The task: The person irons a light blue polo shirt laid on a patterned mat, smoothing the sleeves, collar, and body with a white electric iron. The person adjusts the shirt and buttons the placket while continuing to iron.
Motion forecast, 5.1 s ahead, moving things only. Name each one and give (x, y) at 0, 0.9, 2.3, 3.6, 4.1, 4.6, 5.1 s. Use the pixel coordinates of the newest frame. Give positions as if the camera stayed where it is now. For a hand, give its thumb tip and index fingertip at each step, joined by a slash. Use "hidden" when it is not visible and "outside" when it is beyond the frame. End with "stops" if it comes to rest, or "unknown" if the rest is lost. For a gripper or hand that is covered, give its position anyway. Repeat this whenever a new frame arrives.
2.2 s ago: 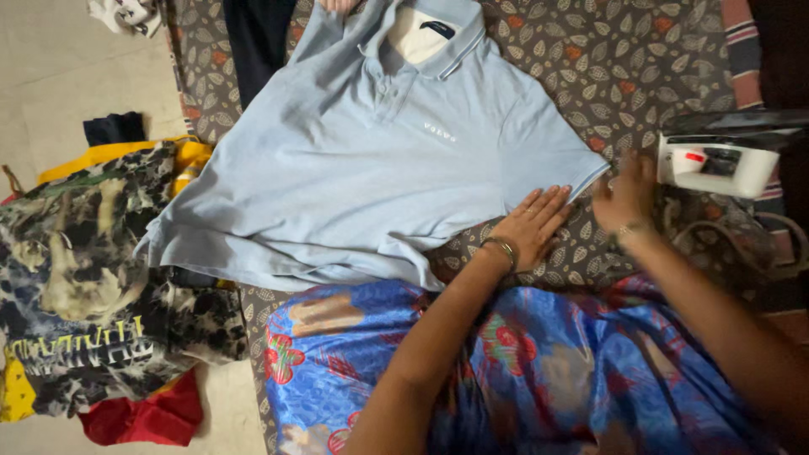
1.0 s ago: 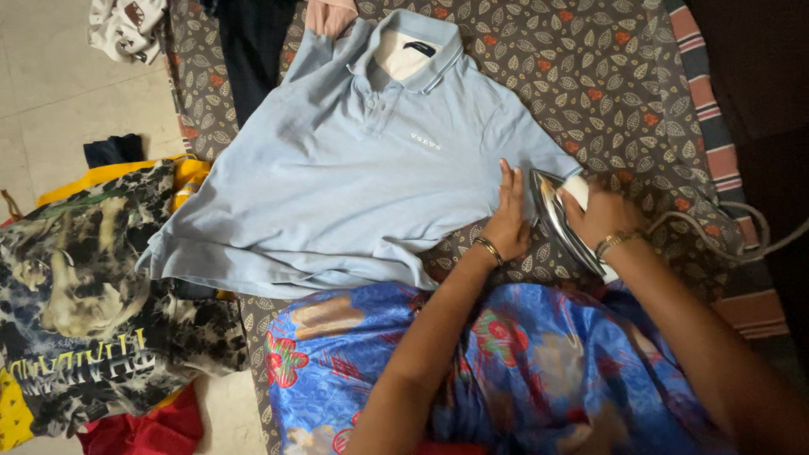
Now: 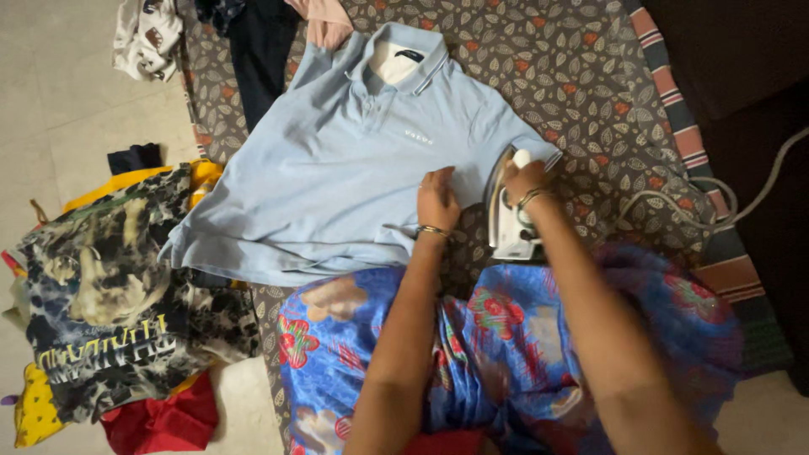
white electric iron: (512, 205) (530, 164) (517, 148) (492, 148) (481, 144) (485, 138) (485, 117)
left hand: (446, 191)/(452, 169) (523, 169)/(530, 129) (530, 148)/(544, 110) (510, 141)/(507, 103) (497, 139)/(483, 100) (501, 131)/(495, 93) (500, 109)/(494, 72)
right hand: (517, 152)/(539, 162) (552, 150)/(558, 142) (577, 135)/(580, 146) (562, 160)/(566, 163) (560, 158)/(562, 161) stops

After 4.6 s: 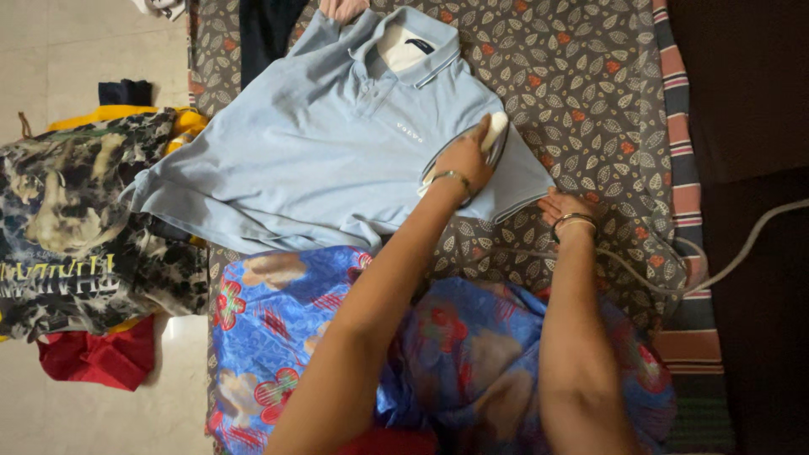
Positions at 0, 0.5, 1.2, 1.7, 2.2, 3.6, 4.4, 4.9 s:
white electric iron: (468, 155) (474, 133) (491, 166) (488, 185) (484, 187) (511, 207) (528, 190) (521, 187)
left hand: (484, 152)/(487, 110) (489, 129)/(491, 87) (507, 167)/(522, 125) (497, 189)/(519, 148) (480, 186)/(516, 166) (531, 228)/(554, 183) (559, 200)/(564, 145) (558, 203)/(546, 142)
right hand: (550, 188)/(547, 192) (548, 190)/(546, 193) (587, 167)/(584, 175) (618, 209)/(607, 211) (609, 195)/(594, 194) (609, 189)/(594, 189) (609, 197)/(593, 195) (605, 199)/(589, 199)

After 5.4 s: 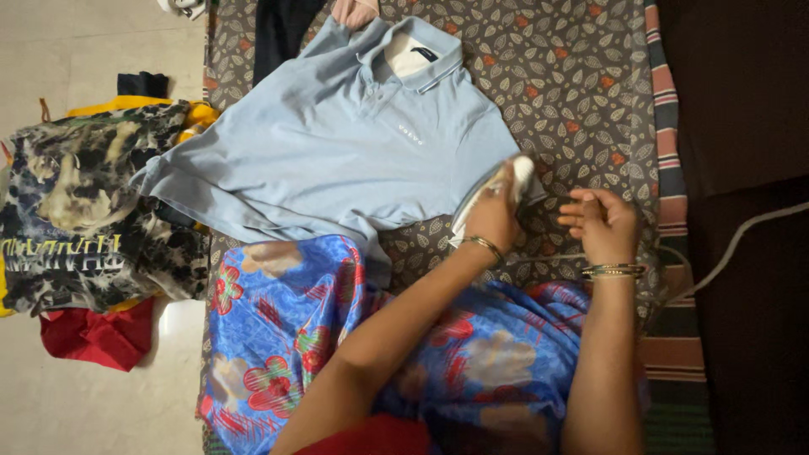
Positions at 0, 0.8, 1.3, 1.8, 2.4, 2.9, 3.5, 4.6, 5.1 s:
white electric iron: (493, 200) (462, 157) (472, 140) (471, 169) (492, 168) (491, 184) (542, 193) (622, 171) (602, 183)
left hand: (510, 226)/(505, 163) (472, 167)/(468, 128) (485, 141)/(482, 97) (484, 171)/(482, 126) (487, 150)/(494, 121) (386, 221)/(394, 194) (384, 234)/(376, 216) (387, 255)/(394, 241) (391, 250)/(392, 238)
right hand: (586, 193)/(572, 194) (576, 194)/(563, 196) (574, 189)/(562, 193) (574, 187)/(562, 187) (511, 172)/(528, 160) (518, 180)/(530, 138) (562, 170)/(580, 154) (614, 177)/(632, 175) (478, 213)/(477, 197)

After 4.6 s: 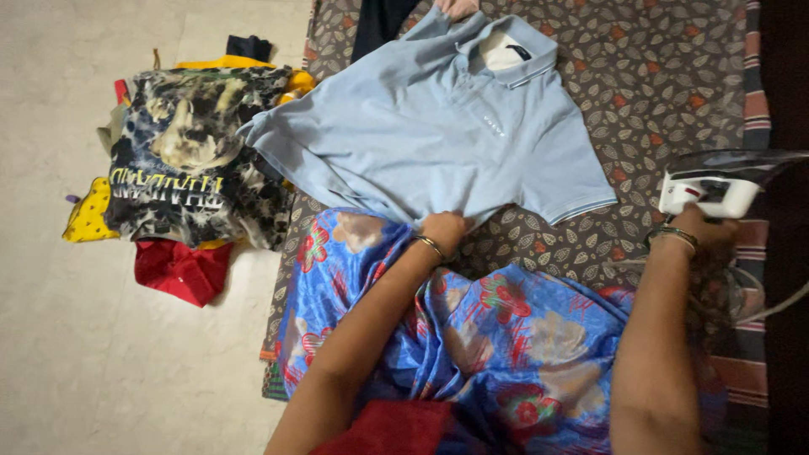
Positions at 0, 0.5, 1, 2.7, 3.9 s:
light blue polo shirt: (436, 130) (441, 136) (431, 120) (474, 29) (467, 136)
left hand: (454, 244)/(462, 231) (456, 240)/(458, 229) (430, 190)/(438, 180) (337, 14)/(330, 5) (494, 230)/(508, 214)
right hand: (692, 201)/(711, 202) (550, 216)/(552, 201) (586, 170)/(582, 166) unknown

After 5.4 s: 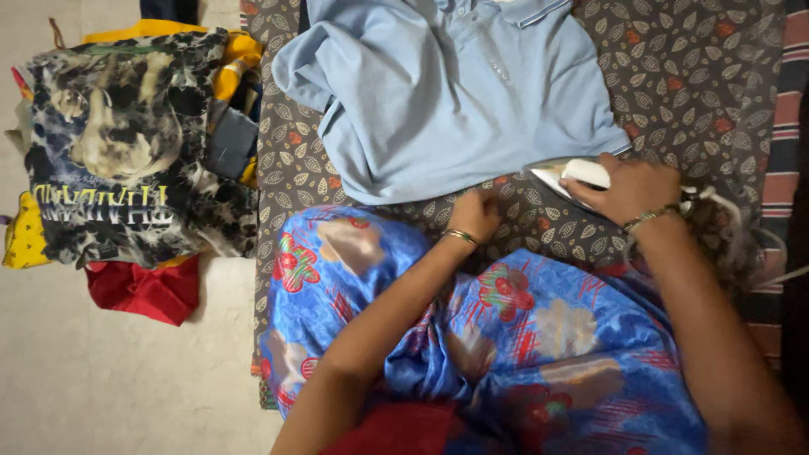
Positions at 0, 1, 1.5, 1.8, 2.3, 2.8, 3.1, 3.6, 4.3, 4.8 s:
light blue polo shirt: (455, 101) (455, 101) (455, 101) (455, 101) (455, 101) (455, 101) (455, 101) (455, 101) (455, 101) (468, 87)
white electric iron: (594, 187) (552, 159) (545, 161) (559, 143) (520, 101) (562, 129) (650, 157) outside outside outside
left hand: (494, 203)/(501, 195) (443, 183)/(451, 194) (472, 139)/(472, 134) (463, 104)/(472, 95) (470, 82)/(481, 65) (482, 186)/(496, 166) (495, 193)/(508, 172) (494, 194)/(506, 172) (449, 184)/(451, 178) (436, 178)/(421, 167)
right hand: (572, 184)/(607, 168) (538, 145)/(577, 129) (538, 154)/(578, 140) (553, 167)/(584, 141) (512, 143)/(544, 126) (543, 126)/(587, 124) (633, 122)/(666, 146) (796, 121)/outside (738, 138)/(795, 136) (560, 185)/(589, 149)

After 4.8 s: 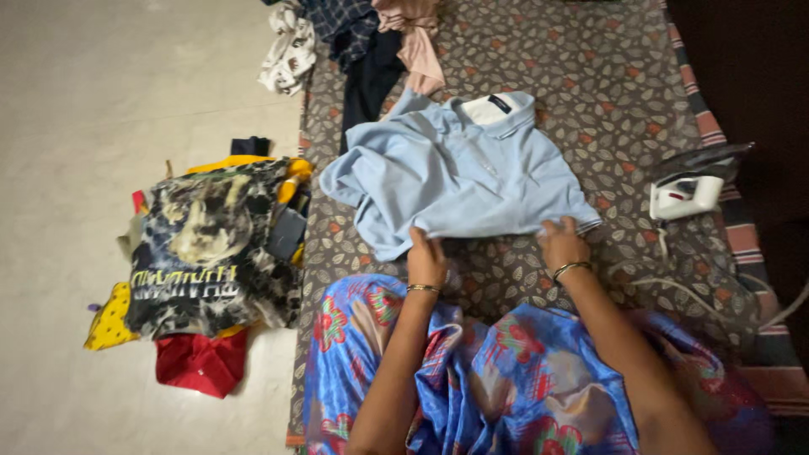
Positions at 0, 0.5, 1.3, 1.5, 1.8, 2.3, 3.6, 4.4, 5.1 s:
light blue polo shirt: (453, 174) (470, 198) (484, 58) outside (444, 77) (425, 167) (402, 175) stops
white electric iron: (693, 181) (693, 181) (693, 181) (693, 181) (693, 181) (693, 181) (669, 176) (447, 204) (477, 215)
left hand: (433, 240)/(420, 232) (363, 197)/(335, 193) outside outside (326, 118)/(303, 76) (303, 205)/(291, 193) (517, 298)/(502, 271) (401, 236)/(398, 225) (419, 245)/(420, 241)
right hand: (534, 239)/(551, 210) (632, 257)/(633, 244) outside outside (559, 192)/(568, 175) (477, 284)/(481, 279) (661, 205)/(690, 199) (468, 223)/(485, 212) (493, 222)/(512, 220)

